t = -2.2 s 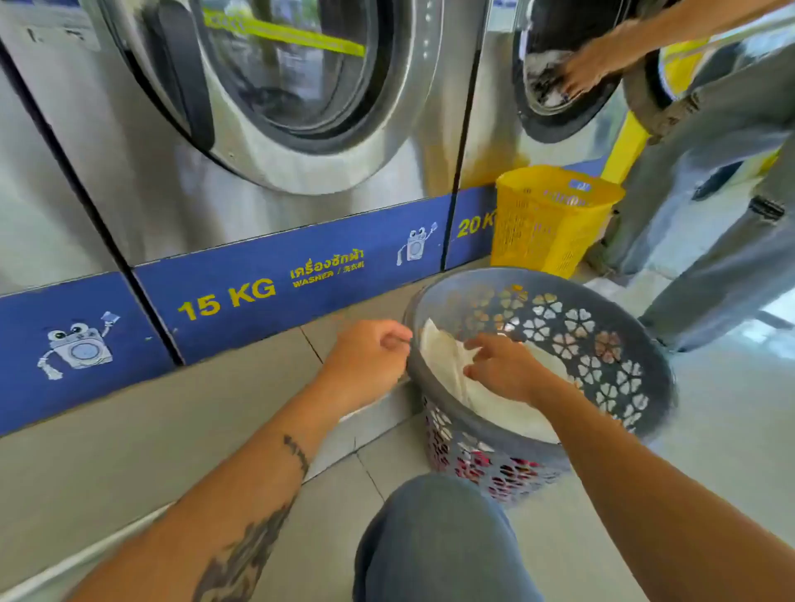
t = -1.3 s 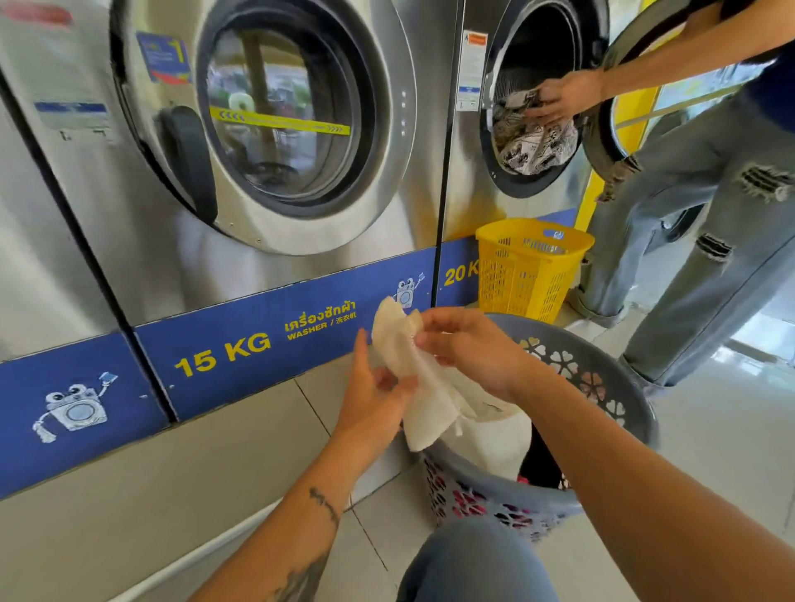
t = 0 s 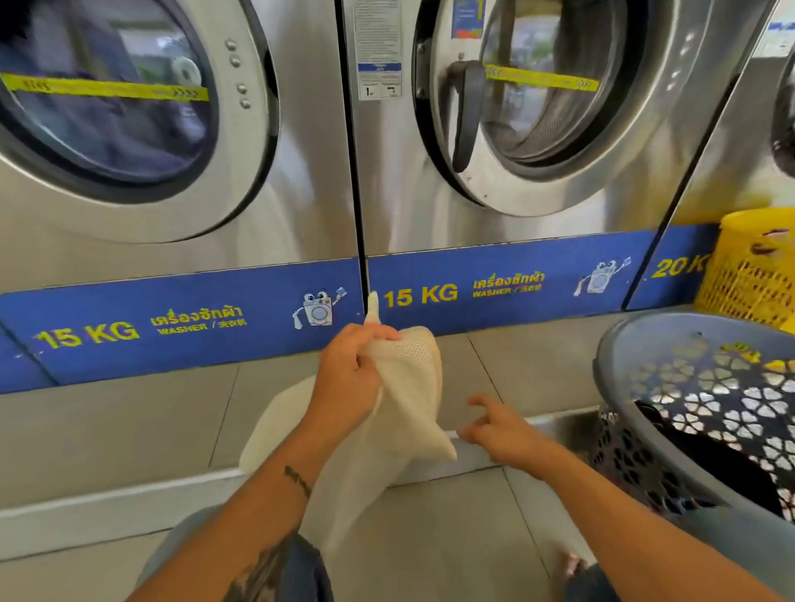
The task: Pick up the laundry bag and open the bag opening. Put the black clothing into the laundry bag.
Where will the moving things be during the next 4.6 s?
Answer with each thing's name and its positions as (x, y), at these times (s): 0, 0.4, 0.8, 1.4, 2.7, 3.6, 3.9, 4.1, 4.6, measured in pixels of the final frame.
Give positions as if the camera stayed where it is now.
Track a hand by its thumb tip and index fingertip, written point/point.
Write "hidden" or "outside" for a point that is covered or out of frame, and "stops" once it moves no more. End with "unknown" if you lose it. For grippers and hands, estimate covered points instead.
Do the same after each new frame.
white mesh laundry bag: (366, 428) (432, 424) (480, 423) (569, 442) (518, 394) (532, 407) (545, 404) (534, 409) (544, 416)
black garment: (720, 465) (720, 465) (720, 465) (685, 456) (644, 395) (619, 405) (608, 397) (620, 416) (626, 403)
left hand: (365, 356)/(403, 335) (415, 374)/(407, 368) (439, 387)/(438, 335) (555, 371)/(580, 353) (530, 328)/(554, 295) (545, 331)/(564, 302) (551, 334)/(578, 302) (537, 336)/(560, 307) (542, 339)/(568, 313)
right hand: (460, 432)/(462, 407) (471, 419)/(474, 398) (522, 414)/(499, 380) (677, 459)/(670, 409) (575, 426)/(565, 362) (636, 419)/(624, 404) (578, 408)/(590, 393) (612, 388)/(608, 345) (647, 396)/(657, 379)

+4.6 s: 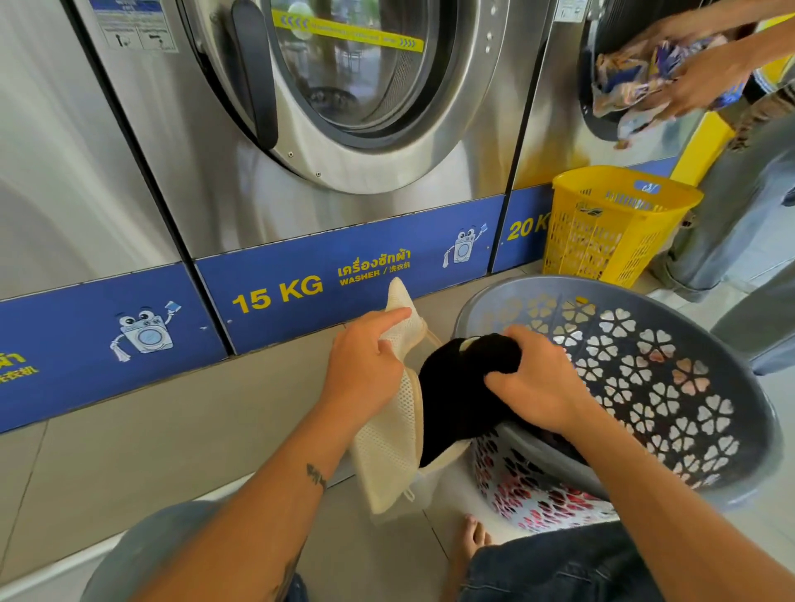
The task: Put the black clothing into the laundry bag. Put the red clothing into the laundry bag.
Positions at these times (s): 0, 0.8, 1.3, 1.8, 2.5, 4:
white mesh laundry bag: (391, 422) (386, 418) (371, 419) (363, 426) (388, 440) (400, 438)
black garment: (466, 391) (445, 380) (435, 396) (420, 420) (433, 448) (450, 421)
red garment: (547, 506) (547, 506) (547, 506) (547, 506) (547, 506) (549, 360)
left hand: (381, 337)/(405, 303) (371, 333)/(402, 302) (356, 332)/(390, 300) (348, 336)/(381, 303) (365, 373)/(393, 343) (374, 350)/(391, 307)
right hand: (488, 376)/(494, 357) (470, 372)/(468, 331) (451, 413)/(456, 352) (401, 432)/(402, 368) (464, 370)/(434, 356) (523, 352)/(523, 327)

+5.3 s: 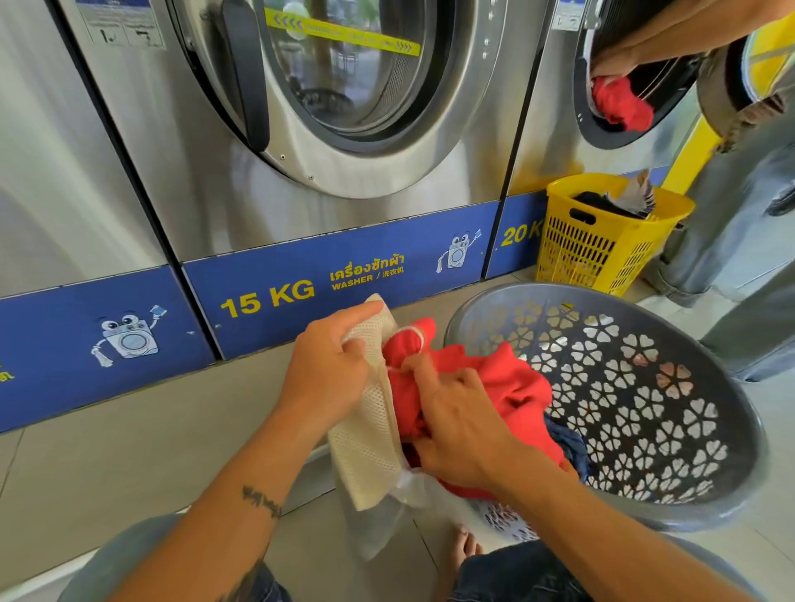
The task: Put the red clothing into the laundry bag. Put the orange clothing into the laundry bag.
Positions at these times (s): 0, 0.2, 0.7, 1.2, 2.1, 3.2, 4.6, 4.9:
white mesh laundry bag: (369, 441) (359, 444) (365, 444) (350, 448) (324, 506) (421, 507) (411, 437) (417, 446)
black garment: hidden hidden hidden hidden hidden hidden (457, 436) (464, 450)
red garment: (484, 397) (477, 394) (447, 423) (411, 460) (350, 472) (453, 494) (432, 429) (441, 436)
orange garment: (559, 461) (559, 461) (559, 461) (559, 461) (559, 461) hidden (542, 488) (525, 458)
left hand: (351, 346)/(381, 301) (352, 350)/(385, 310) (353, 352)/(387, 312) (330, 354)/(366, 315) (294, 421)/(329, 386) (391, 428)/(426, 401) (381, 381)/(409, 362) (387, 388)/(415, 365)
right hand: (425, 441)/(404, 383) (412, 465)/(388, 443) (455, 399)/(457, 355) (376, 440)/(357, 386) (346, 503)/(329, 495) (482, 483)/(440, 438) (515, 487)/(494, 453) (505, 444)/(491, 424)

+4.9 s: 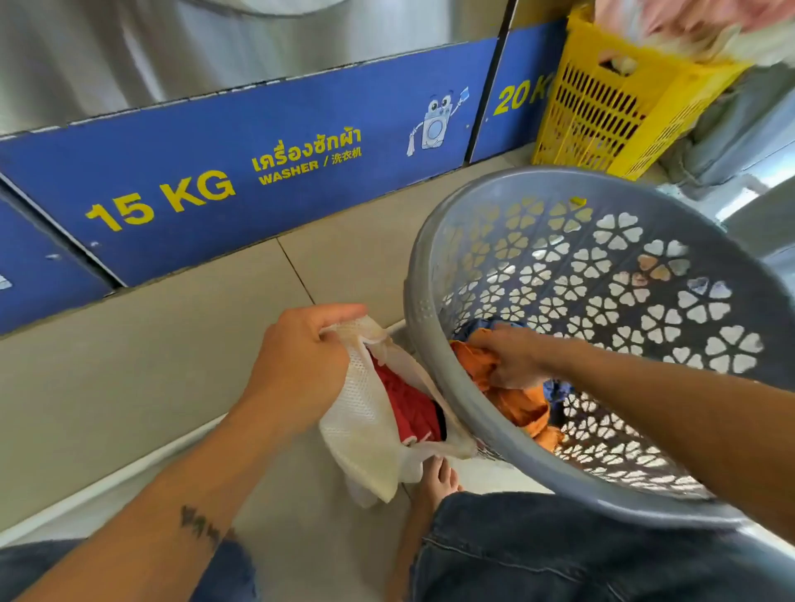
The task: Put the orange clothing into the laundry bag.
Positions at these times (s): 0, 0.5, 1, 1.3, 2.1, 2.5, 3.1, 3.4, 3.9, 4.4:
white mesh laundry bag: (375, 420) (333, 459) (273, 474) (310, 500) (303, 517) (287, 543) (304, 492) (325, 507) (309, 440) (330, 321)
red garment: (407, 403) (403, 462) hidden hidden hidden (356, 467) (369, 435) (373, 420) (382, 392) (392, 357)
orange garment: (509, 395) (504, 287) (432, 347) (412, 370) (373, 418) (304, 440) (335, 421) (340, 426) (357, 392) (362, 288)
left hand: (329, 341)/(370, 304) (264, 316)/(312, 233) (254, 341)/(302, 273) (262, 329)/(311, 264) (218, 482)/(254, 422) (212, 487)/(248, 433) (234, 449)/(272, 410) (292, 441)/(299, 401) (261, 285)/(302, 214) (286, 231)/(345, 164)
right hand: (487, 380)/(471, 355) (527, 275)/(528, 246) (351, 454)/(321, 436) (430, 394)/(442, 305) (331, 479)/(318, 445) (288, 482)/(284, 453) (318, 457)/(335, 407) (331, 467)/(319, 438) (423, 514)/(348, 435) (538, 304)/(501, 261)

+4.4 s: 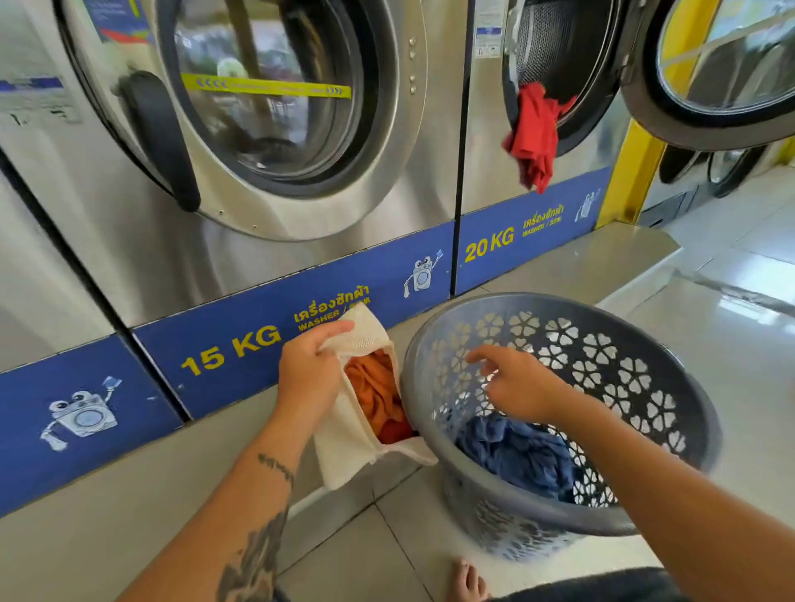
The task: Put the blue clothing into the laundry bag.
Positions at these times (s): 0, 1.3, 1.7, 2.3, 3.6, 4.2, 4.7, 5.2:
white mesh laundry bag: (354, 410) (349, 395) (337, 464) outside outside outside outside outside
red garment: (395, 431) (385, 408) hidden hidden hidden hidden hidden hidden
orange garment: (373, 387) (368, 380) (357, 449) hidden hidden outside outside outside
blue garment: (519, 456) (482, 468) (441, 383) outside outside outside outside outside
gray plastic laundry basket: (559, 420) (559, 420) (559, 420) (559, 420) (559, 420) (555, 418) (523, 431) (514, 438)
left hand: (327, 356)/(358, 316) (319, 365)/(341, 336) (293, 404)/(326, 360) outside outside outside outside outside
right hand: (495, 388)/(468, 362) (470, 437)/(448, 436) (458, 377)/(434, 347) outside/(327, 594) outside (380, 482)/(371, 420) (372, 526)/(379, 505) outside/(329, 583)

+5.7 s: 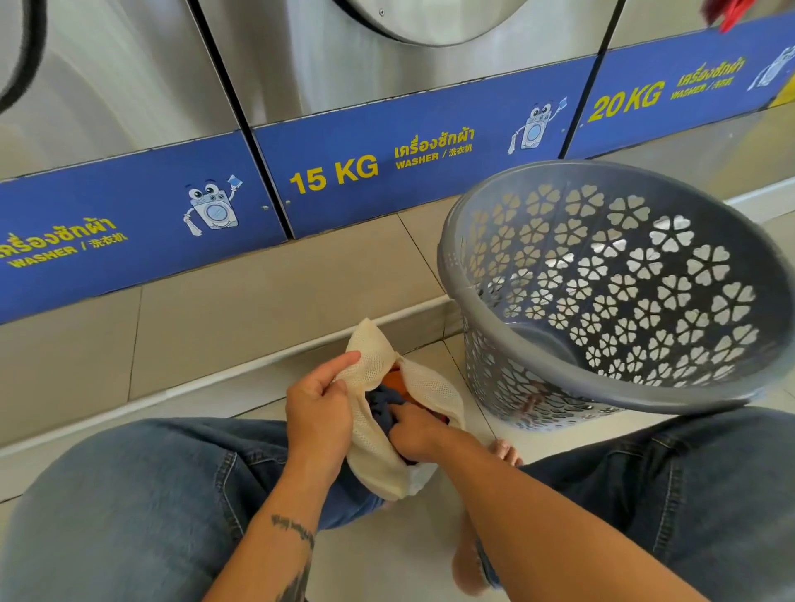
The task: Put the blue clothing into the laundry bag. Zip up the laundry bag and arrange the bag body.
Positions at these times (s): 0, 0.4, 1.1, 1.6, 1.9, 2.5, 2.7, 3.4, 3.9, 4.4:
white mesh laundry bag: (385, 422) (383, 434) (377, 430) (389, 437) (378, 447) (365, 433) (364, 428) (354, 428) (350, 425) (349, 418)
blue garment: (385, 410) (406, 419) (414, 421) (422, 429) (416, 437) hidden hidden hidden hidden hidden
left hand: (336, 383)/(358, 350) (335, 399)/(359, 362) (357, 325)/(356, 316) (367, 342)/(376, 340) (363, 341)/(355, 348) unknown
right hand: (387, 423)/(383, 424) (436, 371)/(419, 365) (377, 361)/(367, 363) (394, 344)/(394, 350) (379, 356)/(380, 355) (415, 411)/(415, 409) (424, 431)/(423, 432) (388, 471)/(380, 465) (379, 475)/(373, 469) (365, 481)/(363, 475)

